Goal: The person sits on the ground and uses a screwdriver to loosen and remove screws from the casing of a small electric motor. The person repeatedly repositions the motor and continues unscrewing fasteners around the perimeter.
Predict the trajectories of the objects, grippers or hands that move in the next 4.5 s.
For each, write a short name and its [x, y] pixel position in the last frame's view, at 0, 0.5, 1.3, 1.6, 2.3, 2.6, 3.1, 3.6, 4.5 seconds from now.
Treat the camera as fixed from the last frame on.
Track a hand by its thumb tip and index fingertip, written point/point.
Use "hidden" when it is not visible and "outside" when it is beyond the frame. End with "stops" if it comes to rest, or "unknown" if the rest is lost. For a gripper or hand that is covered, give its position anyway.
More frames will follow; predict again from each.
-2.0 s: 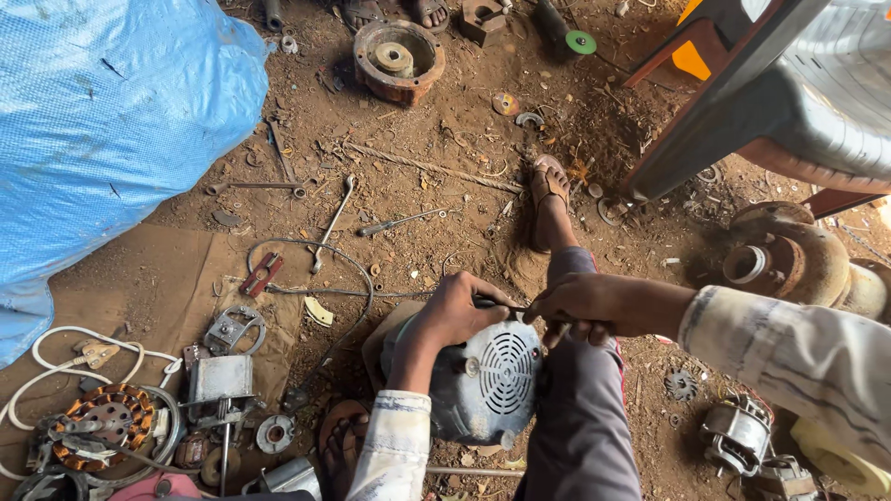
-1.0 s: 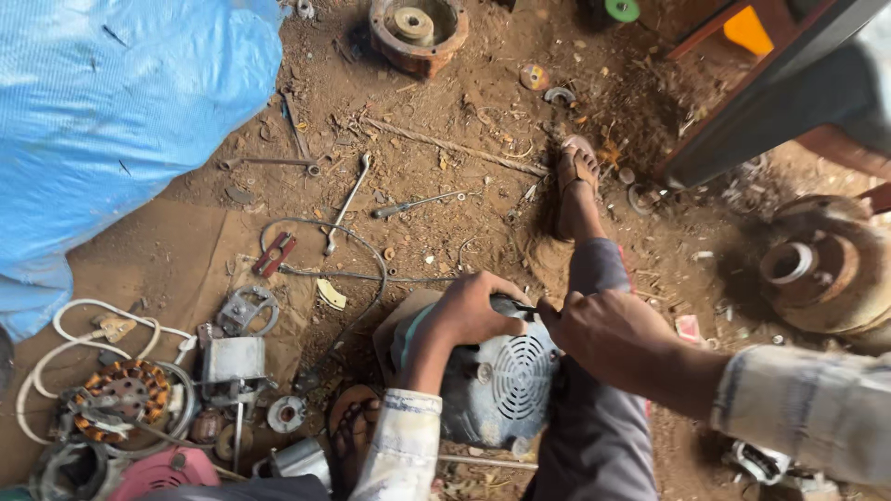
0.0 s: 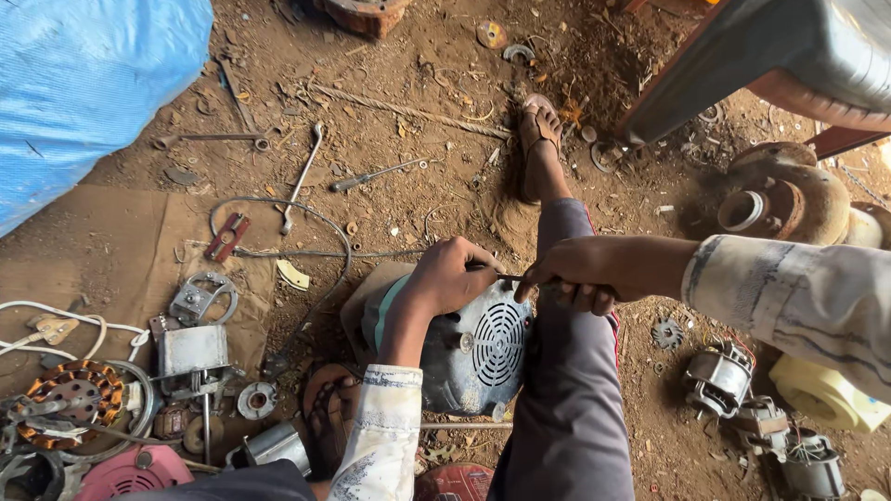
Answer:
grey and teal motor casing: [448, 342] [450, 345] [457, 354] [491, 313] [480, 326] [454, 328] [455, 329] [462, 332] [460, 337]
black-handled screwdriver: [536, 281] [531, 281] [529, 278] [547, 269] [581, 251] [567, 262] [524, 262] [532, 268] [527, 271]
left hand: [493, 276]/[499, 268] [496, 278]/[500, 269] [503, 290]/[505, 275] [528, 247]/[527, 225] [532, 270]/[531, 249] [510, 274]/[514, 256] [493, 273]/[497, 255] [493, 276]/[497, 264] [497, 284]/[499, 268]
right hand: [534, 281]/[519, 298] [537, 286]/[527, 290] [555, 304]/[552, 295] [481, 305]/[478, 299] [566, 267]/[562, 265] [578, 268]/[565, 261] [562, 269]/[532, 262] [533, 258]/[526, 271] [529, 275]/[527, 275]

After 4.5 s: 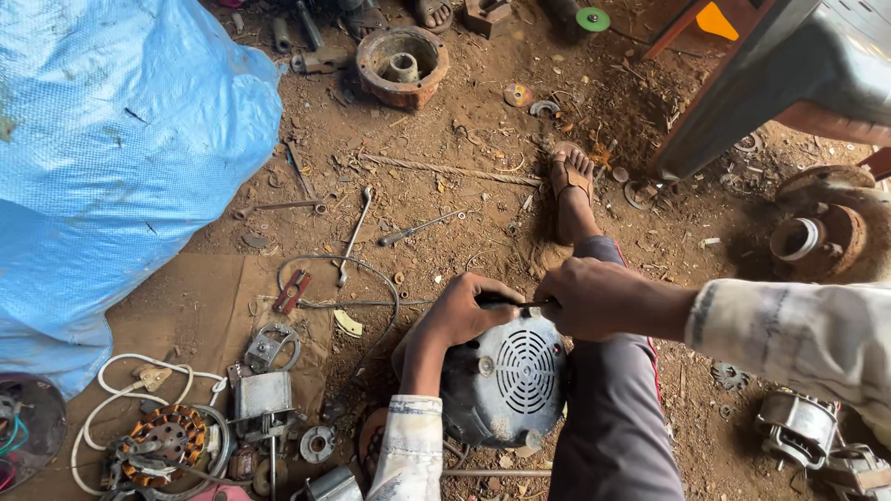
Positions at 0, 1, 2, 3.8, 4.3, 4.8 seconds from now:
grey and teal motor casing: [487, 373] [478, 389] [479, 386] hidden [479, 352] [467, 371]
black-handled screwdriver: [546, 305] [610, 328] [610, 377] hidden [610, 367] [594, 372]
left hand: [519, 320]/[521, 304] [491, 395]/[446, 317] [492, 383]/[429, 323] unknown
right hand: [547, 309]/[547, 309] [618, 348]/[595, 324] [620, 399]/[615, 381] unknown

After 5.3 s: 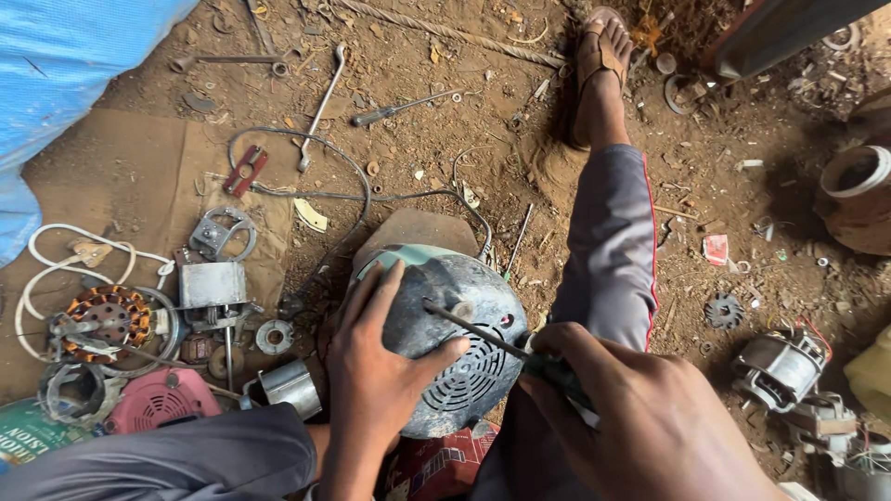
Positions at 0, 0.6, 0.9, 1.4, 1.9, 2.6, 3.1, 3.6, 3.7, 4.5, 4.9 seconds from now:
grey and teal motor casing: [429, 331] [431, 366] [432, 366] [443, 355] [442, 347] [440, 350] [440, 351] [440, 350] [437, 350] [433, 347] [433, 355]
black-handled screwdriver: [529, 359] [536, 373] [536, 374] [558, 360] [546, 363] [536, 371] [535, 372] [538, 372] [536, 372] [541, 364] [546, 374]
left hand: [463, 345]/[397, 265] [465, 302]/[443, 298] [470, 301]/[460, 269] [485, 292]/[483, 275] [482, 297]/[480, 281] [478, 303]/[480, 282] [478, 300]/[478, 278] [477, 296]/[478, 278] [476, 296]/[478, 278] [474, 294]/[475, 289] [474, 292]/[474, 273]
right hand: [535, 391]/[552, 352] [539, 382]/[522, 349] [539, 392]/[517, 356] [574, 364]/[549, 354] [557, 398]/[543, 356] [540, 396]/[528, 370] [543, 405]/[528, 373] [538, 399]/[529, 378] [541, 405]/[527, 381] [531, 369]/[522, 355] [560, 369]/[528, 379]

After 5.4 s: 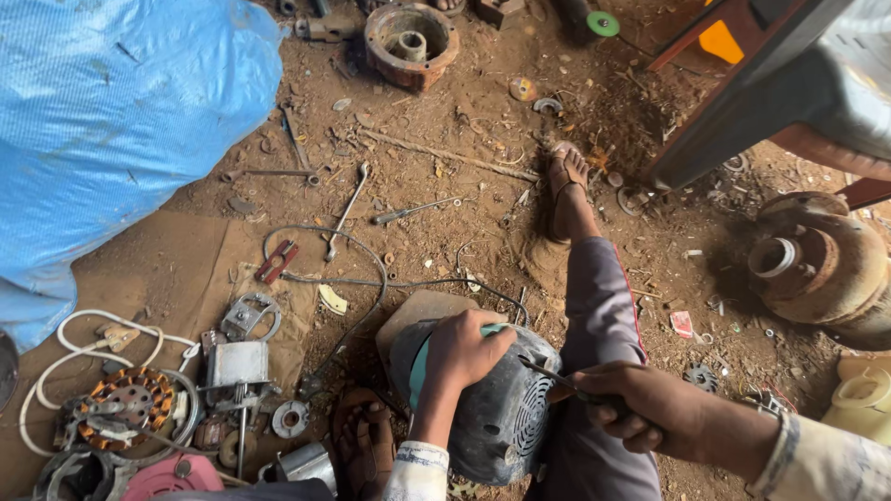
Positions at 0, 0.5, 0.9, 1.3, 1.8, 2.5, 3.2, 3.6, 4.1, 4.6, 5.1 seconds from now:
black-handled screwdriver: [576, 388] [568, 386] [564, 377] [572, 381] [571, 381] [566, 379] [563, 368] [568, 374] [565, 368] [570, 377] [569, 379]
right hand: [578, 377]/[558, 395] [572, 385]/[563, 393] [601, 413]/[561, 362] [580, 408]/[566, 373] [574, 387]/[584, 405] [570, 405]/[561, 368] [572, 386]/[556, 365] [562, 391]/[550, 361] [570, 382]/[580, 379] [569, 388]/[591, 394] [569, 393]/[578, 387]

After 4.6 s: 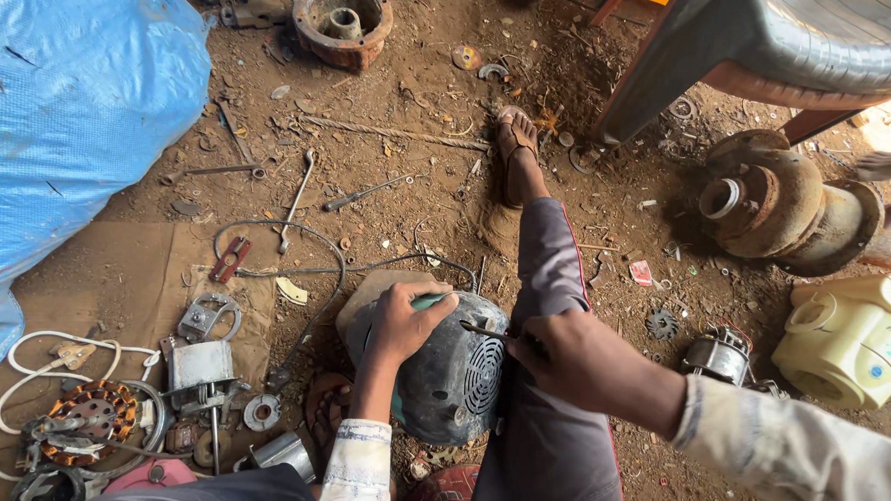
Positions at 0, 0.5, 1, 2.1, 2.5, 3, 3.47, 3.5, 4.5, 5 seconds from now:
grey and teal motor casing: [427, 359] [427, 361] [422, 360] [425, 365] [429, 363] [431, 358] [431, 341] [428, 339] [427, 344] [424, 355]
right hand: [514, 351]/[537, 354] [513, 356]/[524, 349] [519, 356]/[528, 357] [510, 347]/[510, 355] [509, 354]/[505, 353] [540, 366]/[515, 323] [518, 373]/[526, 357] [518, 375]/[524, 354] [504, 363]/[516, 338] [510, 361]/[515, 337]

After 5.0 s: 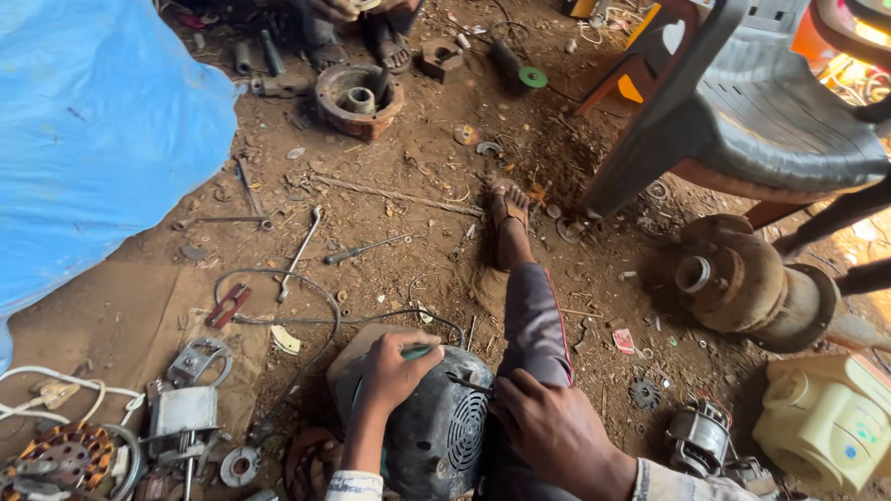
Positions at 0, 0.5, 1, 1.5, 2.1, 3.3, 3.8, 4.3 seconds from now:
grey and teal motor casing: [418, 411] [417, 416] [419, 416] [413, 417] [418, 421] [372, 427] [377, 428] [383, 426]
black-handled screwdriver: [496, 392] [495, 389] [497, 389] [489, 382] [494, 383] hidden [497, 473] [502, 441]
left hand: [440, 352]/[437, 342] [440, 351]/[436, 339] [442, 350]/[436, 337] [443, 349]/[437, 337] [443, 349]/[440, 332] [373, 403]/[364, 354] [382, 404]/[370, 354] [388, 409]/[375, 357]
right hand: [501, 419]/[507, 396] [500, 409]/[523, 399] [495, 401]/[526, 396] [493, 393]/[490, 378] [501, 384]/[498, 365] outside outside/[488, 473] [523, 473]/[506, 427]

